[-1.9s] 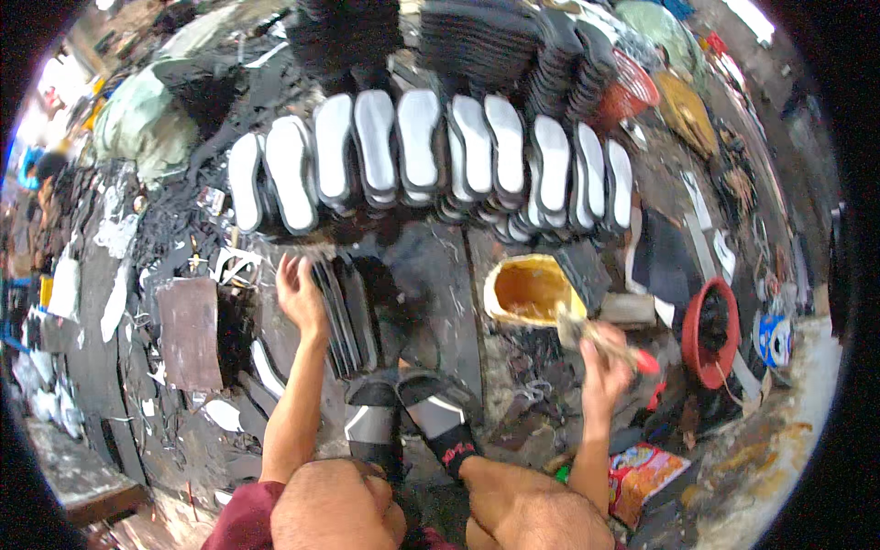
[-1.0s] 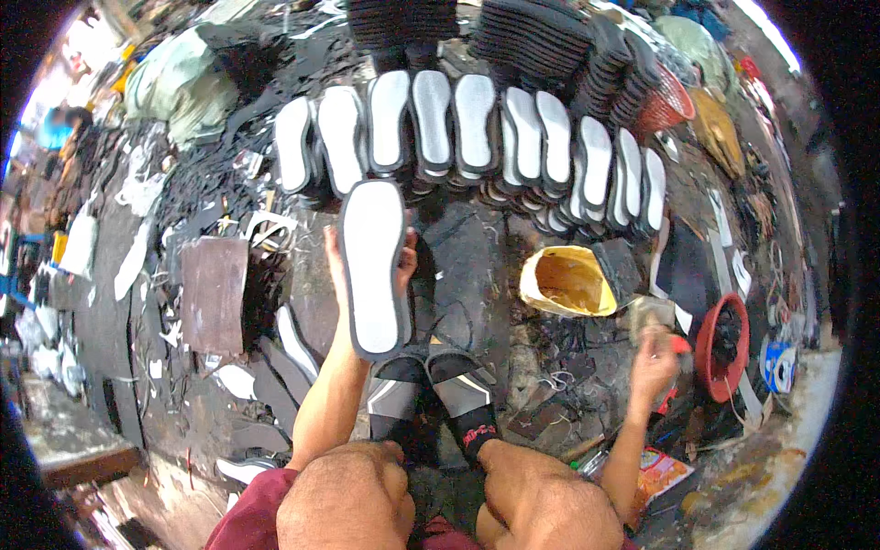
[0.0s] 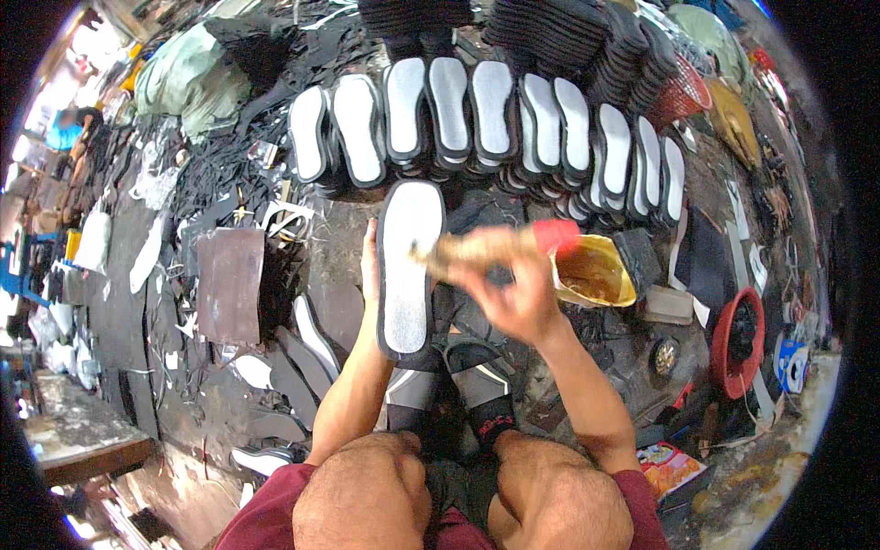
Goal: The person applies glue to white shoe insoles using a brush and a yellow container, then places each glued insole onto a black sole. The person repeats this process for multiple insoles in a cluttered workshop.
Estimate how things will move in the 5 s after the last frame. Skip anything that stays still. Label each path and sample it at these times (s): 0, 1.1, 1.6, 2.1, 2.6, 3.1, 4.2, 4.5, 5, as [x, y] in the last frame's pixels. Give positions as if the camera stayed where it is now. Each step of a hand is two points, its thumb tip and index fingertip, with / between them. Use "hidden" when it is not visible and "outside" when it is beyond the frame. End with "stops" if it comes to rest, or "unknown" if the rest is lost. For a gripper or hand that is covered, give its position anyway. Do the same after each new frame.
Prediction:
glue brush with red-tipped handle: [488, 245] [494, 362] [652, 346] [597, 268] [673, 321] [450, 292] [447, 207] [516, 173] [558, 336]
black sole with white insole: [410, 269] [407, 272] [539, 122] stops
black sole with white insole: hidden hidden hidden [386, 276] [382, 254] [425, 270] [424, 300] [421, 286] [407, 267]
left hand: [370, 222]/[413, 216] [372, 232]/[422, 226] [439, 102]/[467, 111] [377, 244]/[372, 245] [332, 211]/[390, 189] [378, 218]/[443, 210] [382, 244]/[428, 230] [372, 248]/[421, 233] [356, 222]/[419, 217]
right hand: [458, 271]/[459, 255] [479, 389]/[480, 365] [629, 348]/[645, 334] [597, 274]/[602, 268] [659, 330]/[664, 324] [433, 322]/[433, 303] [444, 231]/[450, 213] [479, 188]/[495, 174] [533, 361]/[544, 338]

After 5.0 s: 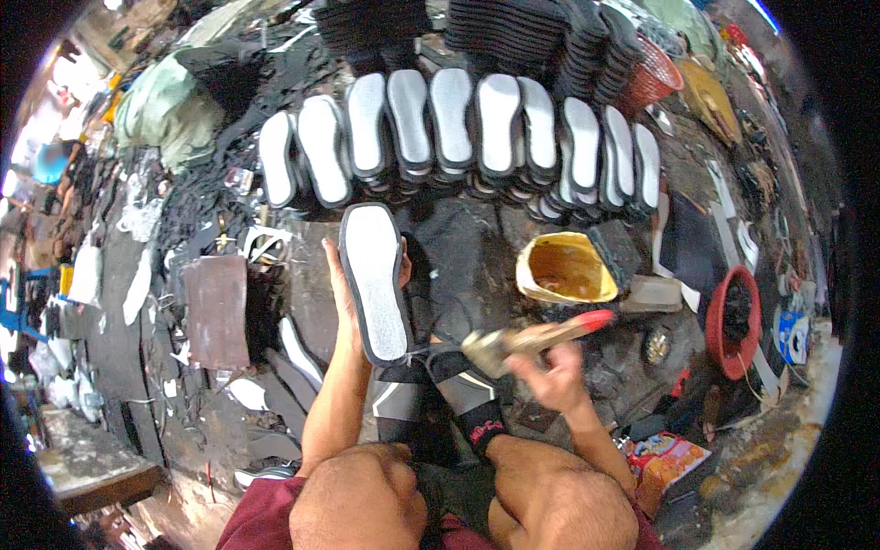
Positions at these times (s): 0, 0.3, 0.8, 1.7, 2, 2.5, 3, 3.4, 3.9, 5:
glue brush with red-tipped handle: [533, 338] [640, 354] [613, 292] [700, 315] [602, 221] [421, 210] [436, 276] [561, 288] [607, 294] [469, 245]
black sole with white insole: [375, 283] [492, 263] [537, 123] stops
black sole with white insole: hidden hidden [357, 294] [353, 279] [373, 280] [395, 304] [390, 213] [421, 192] [466, 205] [400, 277]
left hand: [324, 243]/[386, 232] [440, 190]/[505, 206] [341, 252]/[323, 248] [308, 242]/[345, 230] [319, 236]/[382, 211] [354, 248]/[405, 237] [335, 239]/[361, 226] [367, 242]/[388, 253] [439, 191]/[436, 206] [349, 234]/[405, 218]
right hand: [510, 365]/[519, 341] [617, 359]/[633, 344] [599, 297]/[604, 285] [683, 307]/[684, 304] [580, 241]/[594, 213] [411, 244]/[410, 228] [414, 312]/[416, 296] [535, 306]/[550, 279] [587, 304]/[602, 283] [454, 279]/[461, 255]

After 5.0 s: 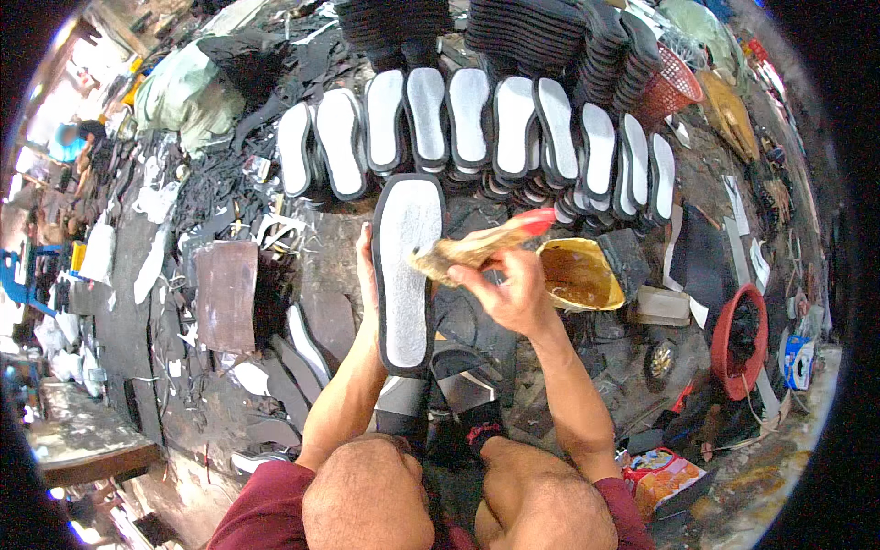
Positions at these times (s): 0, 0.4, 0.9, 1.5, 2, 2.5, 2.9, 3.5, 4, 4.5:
glue brush with red-tipped handle: [478, 245] [492, 258] [396, 200] [511, 189] [513, 258] [632, 232] [580, 267] [668, 329] [456, 239] [442, 328]
black sole with white insole: [408, 272] [389, 286] [381, 303] [375, 299] [463, 187] [592, 150] stops
black sole with white insole: hidden hidden hidden hidden hidden [381, 267] [357, 269] [337, 257] [417, 278] [392, 280]
left hand: [361, 226]/[417, 214] [342, 246]/[403, 233] [330, 264]/[390, 244] [328, 255]/[388, 242] [408, 220]/[408, 177] [392, 266]/[367, 258] [339, 245]/[344, 232] [279, 229]/[338, 196] [372, 228]/[436, 223] [352, 234]/[403, 226]
right hand: [462, 278]/[470, 255] [443, 278]/[447, 247] [396, 217]/[400, 206] [476, 196]/[486, 177] [477, 284]/[547, 228] [605, 226]/[631, 209] [577, 273]/[585, 268] [662, 336]/[664, 334] [436, 259]/[446, 237] [421, 328]/[409, 317]

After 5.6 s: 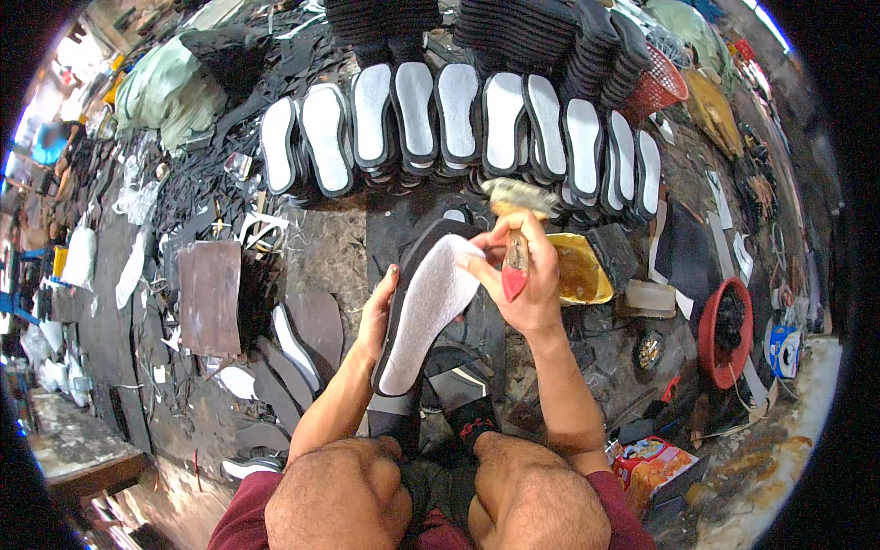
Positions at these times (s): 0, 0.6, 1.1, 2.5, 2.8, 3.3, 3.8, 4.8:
glue brush with red-tipped handle: [517, 245] [537, 263] [528, 249] [507, 249] [508, 258] [508, 264] [540, 261] [481, 186]
black sole with white insole: [426, 305] [435, 315] [436, 318] [440, 326] [443, 331] [431, 324] [398, 294] [386, 295]
left hand: [390, 262]/[443, 269] [397, 272]/[453, 275] [391, 281]/[446, 275] [426, 273]/[424, 252] [439, 267]/[438, 252] [380, 241]/[435, 239] [352, 242]/[417, 232] [336, 254]/[393, 239]
right hand: [461, 265]/[498, 243] [474, 265]/[518, 256] [473, 260]/[516, 244] [460, 271]/[497, 252] [464, 268]/[503, 262] [469, 263]/[500, 267] [542, 240]/[536, 252] [443, 216]/[451, 201]

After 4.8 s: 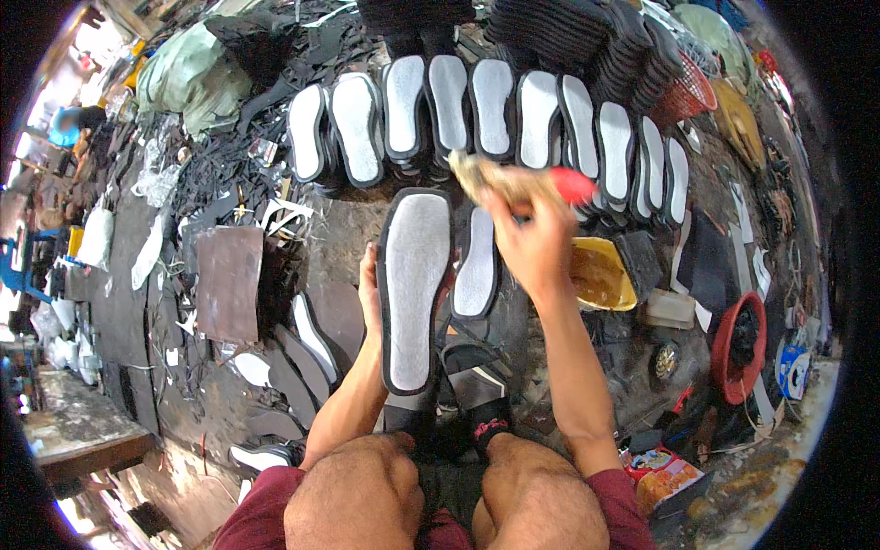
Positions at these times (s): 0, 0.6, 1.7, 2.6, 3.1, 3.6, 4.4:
glue brush with red-tipped handle: [520, 183] [509, 202] [685, 192] [539, 283] [612, 269] [631, 344] [439, 310]
black sole with white insole: [414, 289] [418, 286] [662, 153] [652, 163] stops
black sole with white insole: [476, 261] [476, 261] [488, 260] [454, 231] [458, 266] [428, 262] [429, 267]
left hand: [364, 244]/[424, 232] [363, 238]/[413, 230] [490, 243]/[460, 220] [437, 233]/[413, 204] [388, 228]/[442, 212] [378, 220]/[439, 213] [395, 215]/[445, 225]
right hand: [479, 212]/[488, 197] [473, 218]/[485, 206] [645, 189]/[691, 181] [524, 284]/[548, 256] [607, 272]/[612, 265] [629, 340]/[635, 340] [436, 318]/[435, 305]

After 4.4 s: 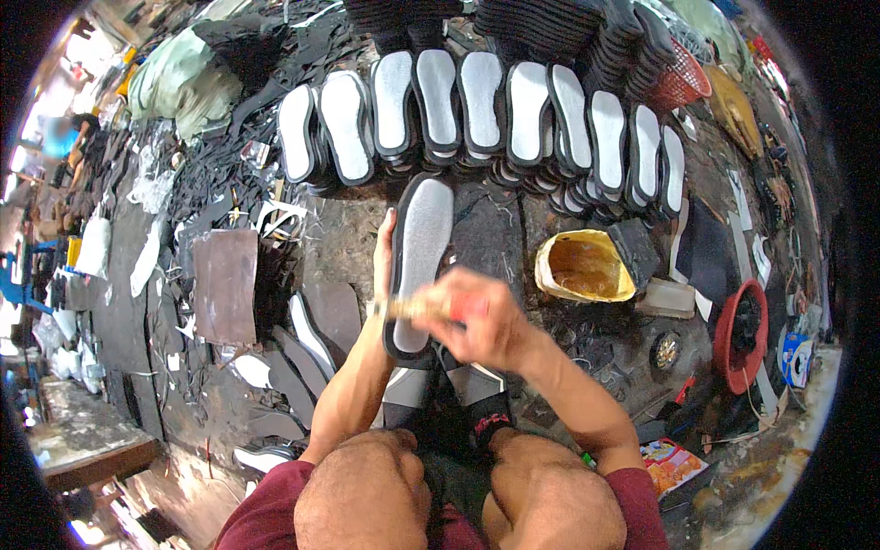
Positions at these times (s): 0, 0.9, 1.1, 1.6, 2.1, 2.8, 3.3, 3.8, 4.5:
glue brush with red-tipped handle: [429, 307] [480, 178] [461, 268] [494, 271] [705, 202] [650, 234] [394, 270] [471, 193] [617, 252]
black sole with white insole: [418, 264] [407, 281] [394, 273] [392, 234] [688, 157] [669, 167] stops
black sole with white insole: [297, 360] [297, 360] [297, 360] [297, 360] [297, 360] [290, 363] [322, 335] [414, 294] [450, 286]
left hand: [384, 212]/[435, 221] [356, 241]/[419, 233] [344, 241]/[400, 227] [335, 206]/[376, 188] [408, 288]/[398, 254] [326, 377]/[291, 363] [268, 319]/[280, 290] [419, 290]/[395, 236] [437, 331]/[428, 303]
right hand: [427, 315]/[425, 302] [460, 196]/[469, 177] [439, 297]/[447, 272] [470, 314]/[501, 251] [671, 195]/[705, 192] [631, 240]/[656, 211] [400, 340]/[389, 250] [447, 242]/[475, 166] [610, 249]/[612, 241]

